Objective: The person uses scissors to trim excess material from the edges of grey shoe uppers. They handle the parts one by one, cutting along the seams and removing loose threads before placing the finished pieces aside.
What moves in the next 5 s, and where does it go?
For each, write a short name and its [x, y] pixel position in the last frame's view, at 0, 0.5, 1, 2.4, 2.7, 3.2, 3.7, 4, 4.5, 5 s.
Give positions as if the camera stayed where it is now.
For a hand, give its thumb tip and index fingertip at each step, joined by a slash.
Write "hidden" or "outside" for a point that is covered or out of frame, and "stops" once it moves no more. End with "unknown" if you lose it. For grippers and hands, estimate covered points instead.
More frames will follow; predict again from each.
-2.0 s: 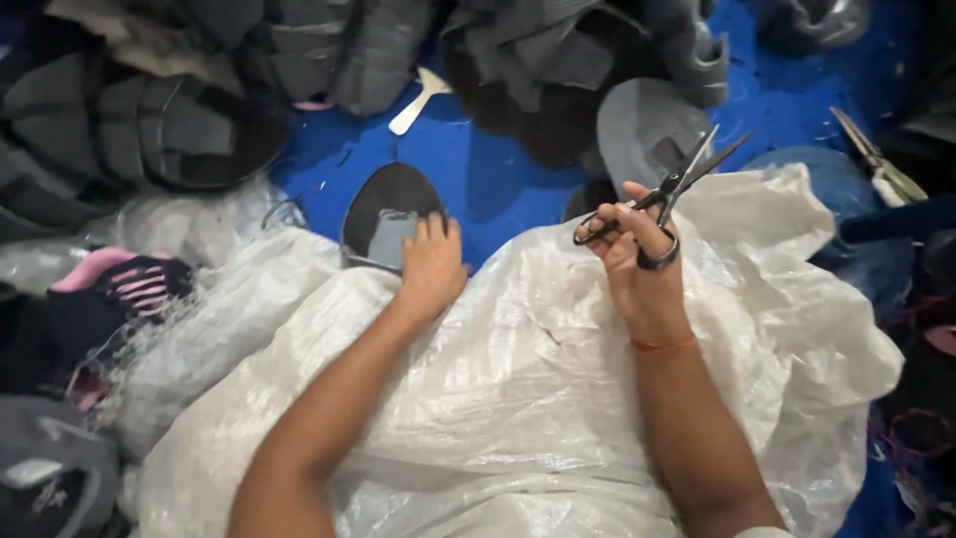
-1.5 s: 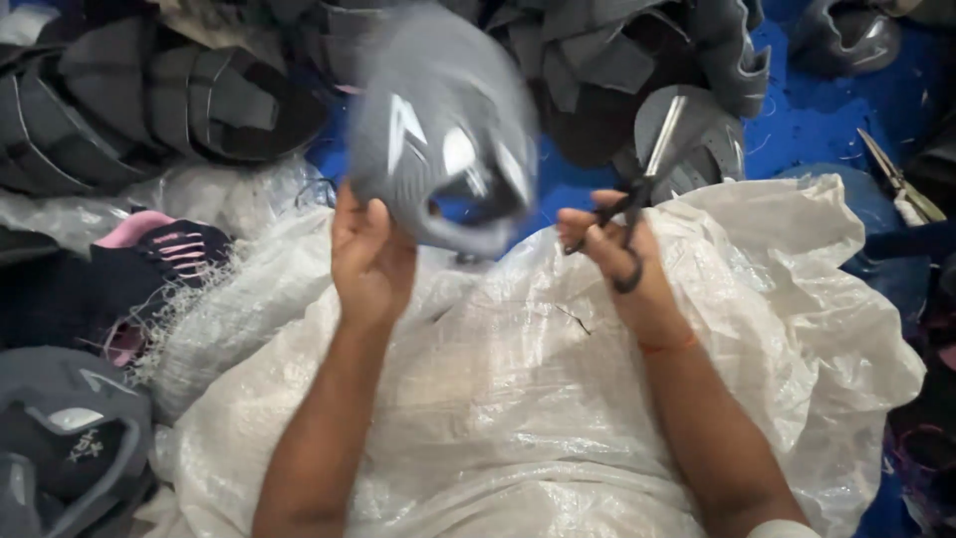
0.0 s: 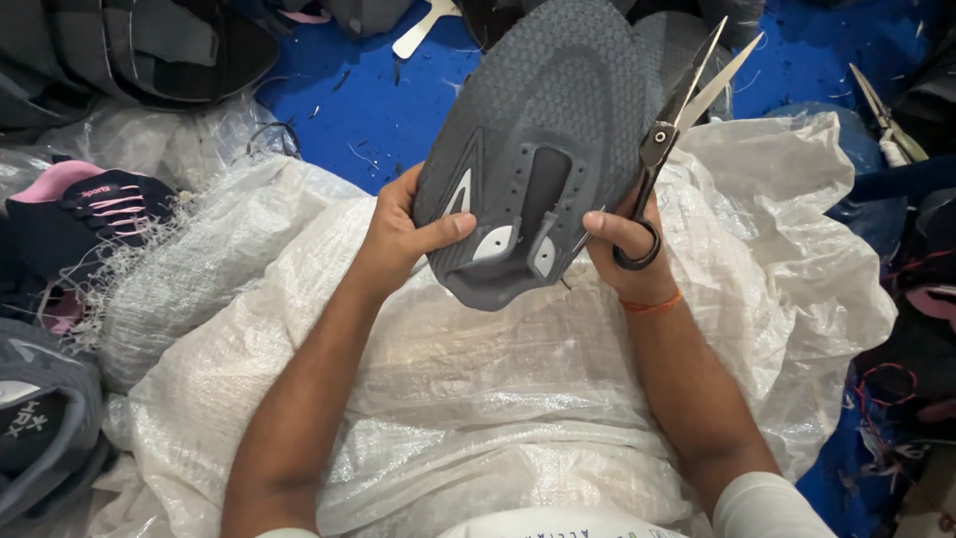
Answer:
black-handled scissors: [659, 140] [665, 154] [531, 305] [498, 309] [504, 298] [516, 323] [497, 295] [498, 303] [504, 300] [496, 301]
grey shoe upper: [538, 149] [557, 123] [385, 89] [434, 61] [422, 63] [428, 57] [412, 63] [422, 61] [437, 50] [420, 51]
left hand: [467, 220]/[465, 168] [541, 244]/[513, 202] [416, 186]/[421, 189] [443, 217]/[431, 212] [435, 210]/[428, 209] [451, 202]/[433, 198] [435, 197]/[423, 195] [435, 205]/[430, 202] [450, 222]/[440, 211] [442, 222]/[427, 212]
right hand: [587, 213]/[585, 189] [575, 210]/[567, 207] [583, 361]/[487, 323] [562, 358]/[478, 362] [556, 352]/[497, 347] [584, 366]/[495, 365] [529, 363]/[487, 342] [559, 355]/[479, 355] [532, 371]/[500, 347] [541, 363]/[493, 350]

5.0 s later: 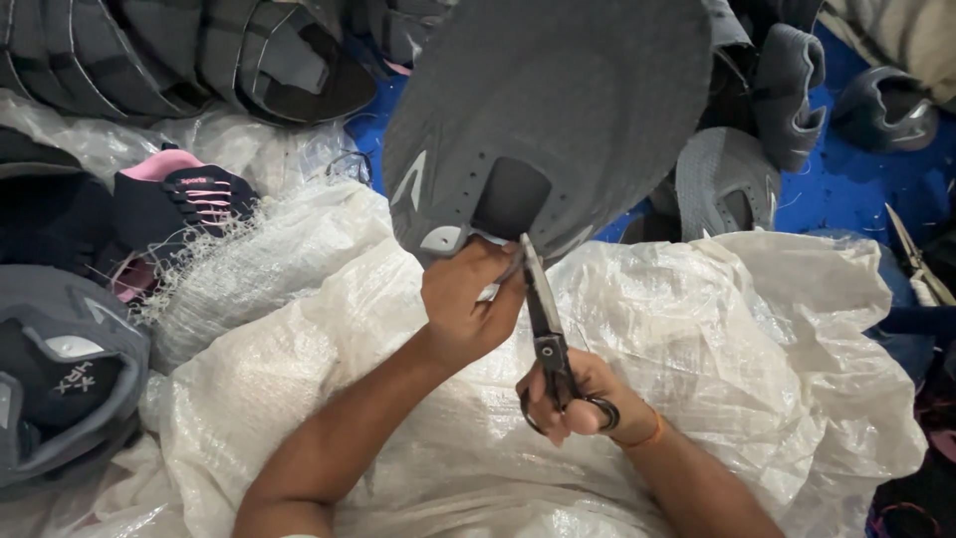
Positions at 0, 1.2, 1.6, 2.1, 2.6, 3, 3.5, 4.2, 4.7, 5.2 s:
black-handled scissors: [550, 350] [666, 257] [669, 266] [687, 278] [682, 277] [709, 242] [700, 248] [697, 259] [704, 260] [785, 264]
grey shoe upper: [541, 120] [592, 270] [593, 282] [610, 281] [536, 252] [528, 245] [540, 253] [590, 262] [582, 268] [455, 379]
left hand: [521, 266]/[513, 255] [577, 315]/[575, 232] [558, 282]/[570, 245] [574, 334]/[583, 258] [500, 258]/[491, 210] [409, 181]/[429, 160] [430, 196]/[443, 170] [541, 283]/[544, 270] [600, 351]/[629, 282] [522, 295]/[507, 271]
right hand: [587, 419]/[536, 396] [621, 315]/[605, 247] [607, 324]/[601, 261] [604, 342]/[613, 260] [605, 301]/[645, 263] [645, 288]/[651, 248] [664, 319]/[630, 247] [652, 333]/[642, 262] [632, 312]/[653, 313] [729, 282]/[730, 243]

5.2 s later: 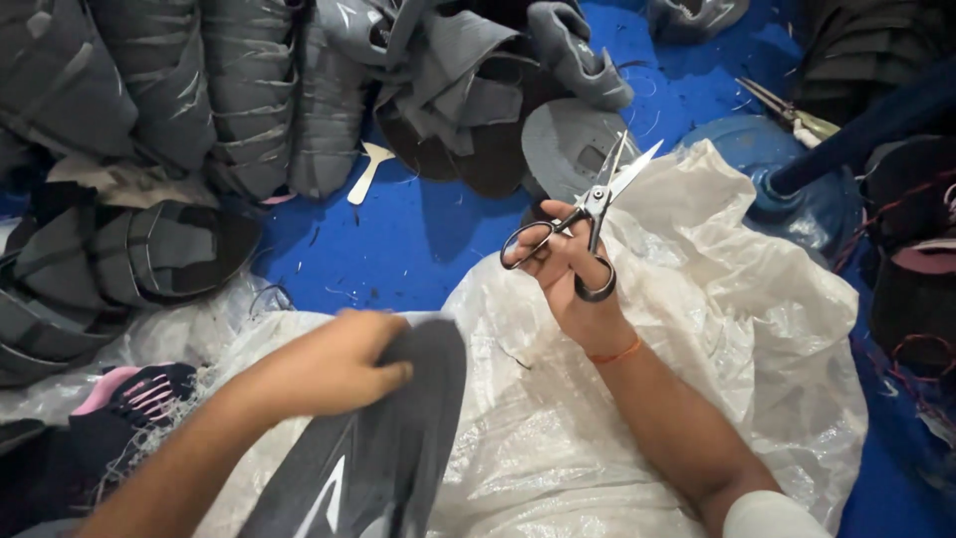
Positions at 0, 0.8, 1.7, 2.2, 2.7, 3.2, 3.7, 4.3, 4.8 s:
black-handled scissors: [595, 202] [590, 202] [576, 197] [571, 215] [511, 277] [518, 254] [507, 250] [517, 242] [513, 242]
grey shoe upper: hidden hidden [488, 17] [404, 219] [452, 388] [443, 317] [441, 316] [448, 310] [442, 309]
grey shoe upper: hidden hidden hidden [491, 194] [419, 211] stops
left hand: [399, 344]/[382, 329] [463, 232]/[461, 201] [493, 72]/[487, 64] [393, 248]/[399, 228] [403, 316]/[393, 308] [416, 339]/[417, 312] [417, 339]/[416, 314] [437, 363]/[428, 317] [417, 344]/[380, 304]
right hand: [560, 240]/[548, 207] [558, 235]/[551, 213] [547, 229]/[543, 212] [529, 263]/[538, 221] [500, 353]/[486, 311] [507, 335]/[476, 278] [490, 329]/[463, 269] [501, 319]/[476, 263] [499, 313]/[475, 256]

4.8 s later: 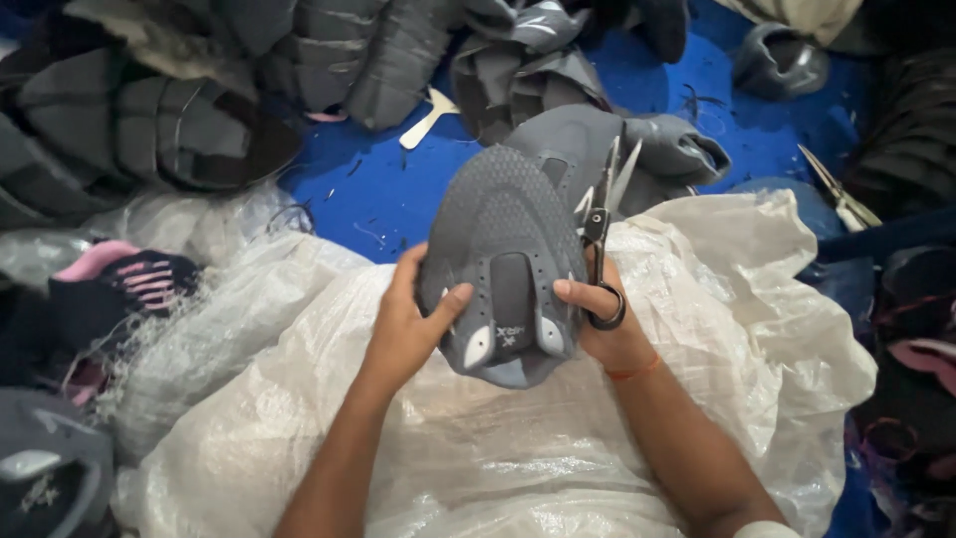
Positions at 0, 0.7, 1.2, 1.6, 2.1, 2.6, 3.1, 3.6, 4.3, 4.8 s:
black-handled scissors: [596, 223] [597, 212] [599, 226] [579, 243] [591, 236] [610, 228] [577, 237] [593, 232] [608, 230] [584, 243]
grey shoe upper: [502, 266] [509, 248] [518, 272] [478, 260] [494, 264] [528, 250] [521, 306] [531, 282] [535, 286] [518, 291]
right hand: [563, 287]/[548, 226] [565, 272]/[558, 237] [595, 278]/[571, 272] [588, 271]/[543, 248] [595, 258]/[569, 251] [610, 260]/[580, 242] [564, 282]/[535, 264] [574, 272]/[565, 255] [570, 291]/[541, 243] [545, 307]/[540, 289]

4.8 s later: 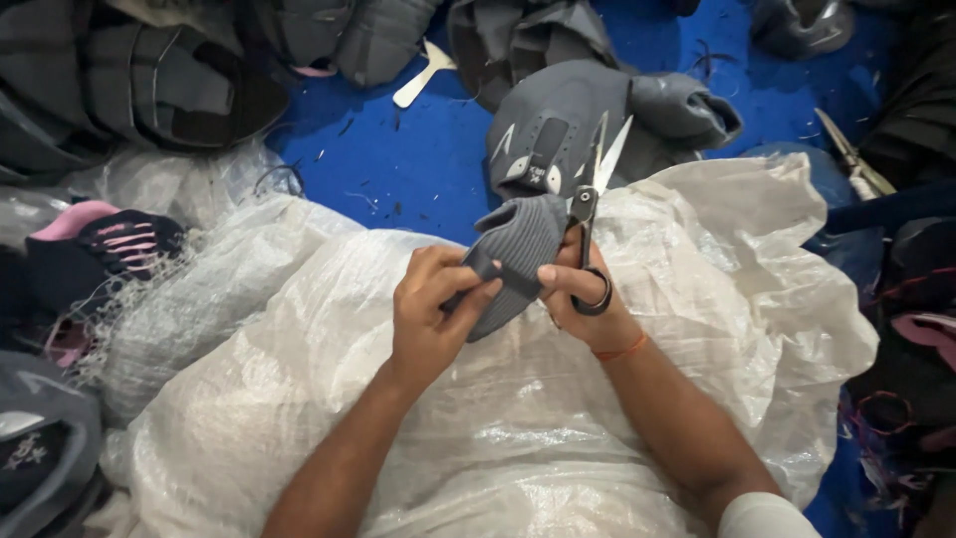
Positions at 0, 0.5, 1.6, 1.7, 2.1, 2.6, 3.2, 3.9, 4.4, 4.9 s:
black-handled scissors: [583, 205] [617, 181] [584, 208] [586, 205] [584, 207] [583, 207] [548, 238] [520, 224] [499, 241] [480, 276]
grey shoe upper: [512, 257] [511, 215] [488, 252] [488, 252] [491, 255] [484, 254] [472, 308] [425, 299] [392, 231] [411, 236]
left hand: [497, 286]/[490, 274] [505, 342]/[505, 338] [456, 261]/[443, 229] [453, 262]/[446, 243] [429, 261]/[426, 258] [444, 262]/[443, 248] [445, 275]/[407, 210] [383, 315]/[363, 287] [357, 258]/[336, 223] [414, 276]/[419, 254]
right hand: [541, 273]/[536, 254] [562, 255]/[580, 234] [554, 291]/[526, 218] [555, 289]/[522, 224] [554, 290]/[525, 211] [552, 290]/[517, 224] [542, 321]/[514, 270] [499, 294]/[486, 247] [487, 302]/[472, 268] [475, 292]/[462, 302]

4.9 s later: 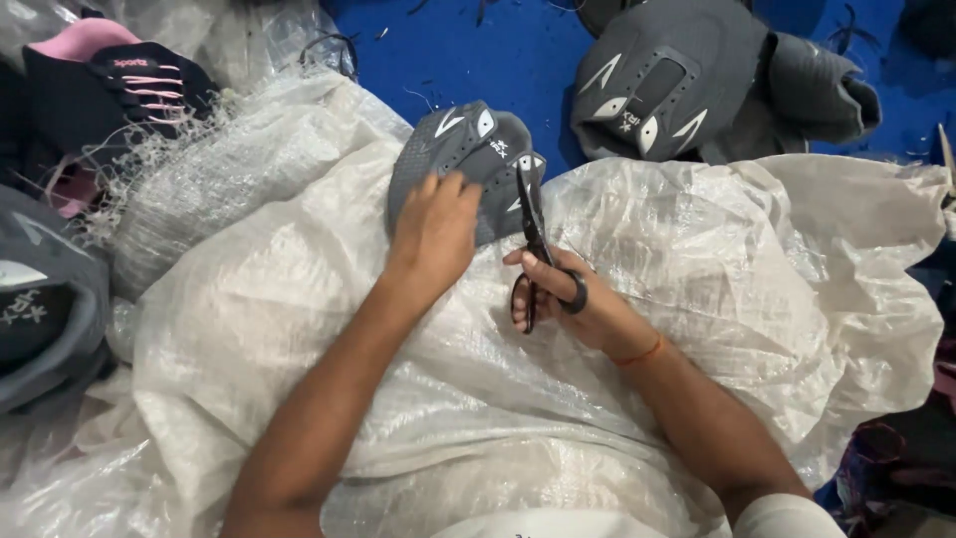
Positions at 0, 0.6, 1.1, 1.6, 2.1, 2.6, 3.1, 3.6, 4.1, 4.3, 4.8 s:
black-handled scissors: [535, 239] [606, 197] [679, 203] [555, 308] [546, 307] [539, 301] [539, 298] [534, 297] [532, 297] [532, 302] [541, 299]
grey shoe upper: [466, 176] [509, 163] [521, 231] [521, 214] [522, 218] [526, 216] [528, 213] [534, 221] [532, 226] stops
left hand: [459, 221]/[469, 198] [495, 192]/[480, 176] [519, 263]/[512, 230] [493, 251]/[493, 244] [503, 261]/[492, 247] [497, 245]/[494, 245] [491, 225]/[488, 225] [471, 222]/[482, 216] [480, 215]/[483, 205] [490, 235]/[491, 215] [482, 219]/[484, 221]
right hand: [528, 255]/[507, 261] [568, 244]/[558, 211] [619, 279]/[633, 211] [587, 323]/[533, 335] [582, 316]/[528, 338] [575, 322]/[531, 338] [567, 325]/[529, 332] [564, 307]/[515, 325] [565, 310]/[513, 326] [560, 315]/[516, 329] [565, 312]/[520, 328]

